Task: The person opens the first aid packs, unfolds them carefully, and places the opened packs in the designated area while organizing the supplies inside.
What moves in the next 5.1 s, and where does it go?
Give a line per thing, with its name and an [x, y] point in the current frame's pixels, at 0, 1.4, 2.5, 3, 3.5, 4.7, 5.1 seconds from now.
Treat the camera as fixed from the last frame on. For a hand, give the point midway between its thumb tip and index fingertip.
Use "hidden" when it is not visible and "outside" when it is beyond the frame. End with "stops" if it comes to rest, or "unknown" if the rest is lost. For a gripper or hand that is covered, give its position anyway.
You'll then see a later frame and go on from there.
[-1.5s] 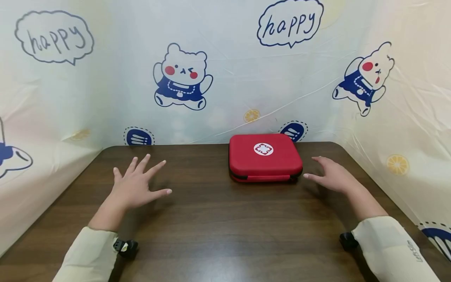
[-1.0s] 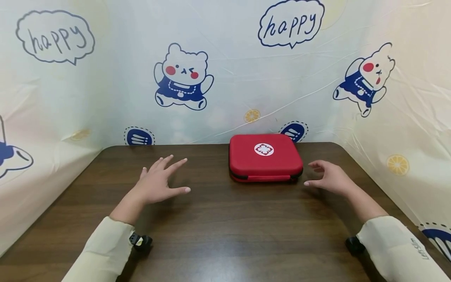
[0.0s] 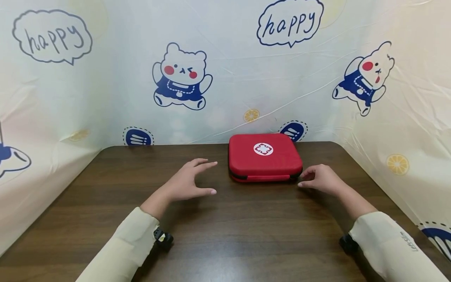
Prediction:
left hand: [210, 177] [233, 163] [228, 158] [224, 160] stops

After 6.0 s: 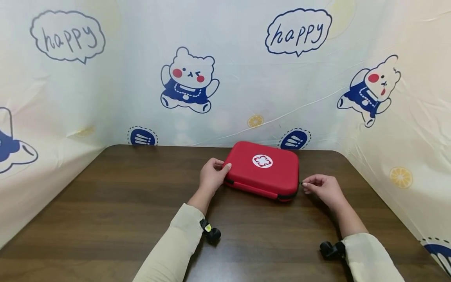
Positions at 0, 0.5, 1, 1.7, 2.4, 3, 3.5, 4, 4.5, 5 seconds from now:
red zippered first aid case: [262, 169] [259, 171] [259, 171] [262, 170] [262, 171] [261, 172] [263, 175] [264, 177] stops
left hand: [221, 165] [217, 162] [228, 164] [238, 168] [235, 167] [232, 168] [233, 169] stops
right hand: [297, 184] [287, 192] [275, 197] [281, 197] [293, 194] [296, 192] [298, 188] [299, 185] [298, 182] [298, 181]

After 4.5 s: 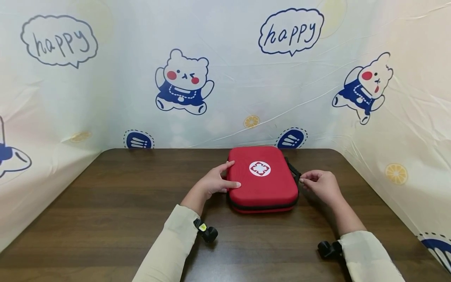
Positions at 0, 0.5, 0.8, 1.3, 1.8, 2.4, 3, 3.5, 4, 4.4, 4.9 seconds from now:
red zippered first aid case: [262, 178] [262, 178] [259, 179] [254, 175] [256, 173] [255, 171] [256, 170] [257, 171] [258, 174] stops
left hand: [231, 172] [231, 173] [228, 172] [220, 169] [222, 170] [219, 166] [221, 166] [222, 167] [221, 167] [217, 168] [216, 167]
right hand: [295, 181] [295, 180] [293, 185] [286, 190] [285, 190] [275, 194] [278, 192] [286, 187] [296, 185] [299, 187] [294, 190]

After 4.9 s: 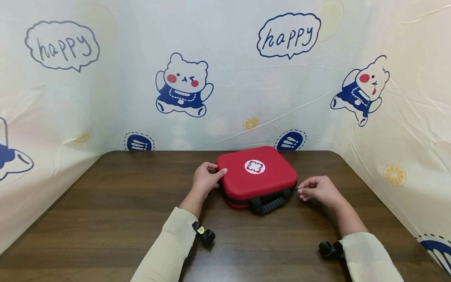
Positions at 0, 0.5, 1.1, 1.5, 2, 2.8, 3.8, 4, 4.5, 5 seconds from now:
red zippered first aid case: [256, 176] [255, 173] [254, 173] [254, 173] [254, 172] [263, 183] [255, 180] [256, 180] [254, 176] [250, 174]
left hand: [215, 169] [219, 168] [220, 168] [220, 168] [220, 168] [227, 173] [211, 171] [211, 171] [214, 168] [215, 167]
right hand: [293, 191] [284, 194] [289, 192] [294, 190] [296, 185] [304, 181] [293, 190] [293, 191] [290, 192] [280, 196]

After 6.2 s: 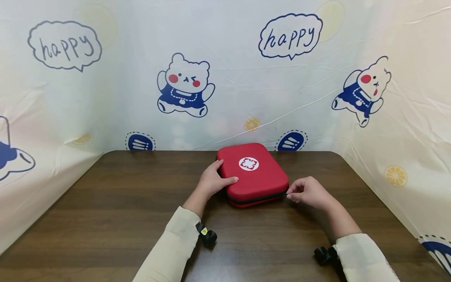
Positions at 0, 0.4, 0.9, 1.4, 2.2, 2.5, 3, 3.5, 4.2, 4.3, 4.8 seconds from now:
left hand: [222, 169] [223, 170] [226, 171] [225, 171] [217, 183] [213, 189] [214, 196] [218, 188] [214, 185] [213, 186] [196, 189]
right hand: [282, 197] [288, 194] [290, 188] [281, 178] [241, 191] [238, 191] [237, 191] [239, 183] [250, 172] [254, 170] [278, 154]

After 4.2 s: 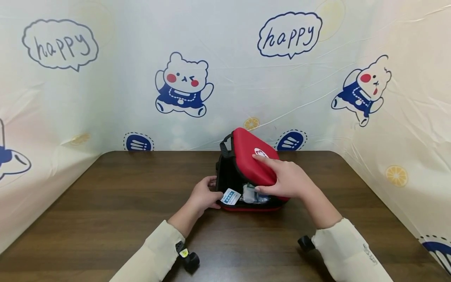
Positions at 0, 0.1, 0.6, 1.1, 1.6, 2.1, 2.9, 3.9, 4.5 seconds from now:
red zippered first aid case: [253, 173] [253, 172] [253, 174] [247, 180] [243, 185] stops
left hand: [214, 186] [212, 187] [194, 190] [178, 192] [170, 191] stops
right hand: [249, 173] [253, 171] [278, 154] [302, 159] [307, 187] [308, 196] [298, 175] [236, 165] [223, 165]

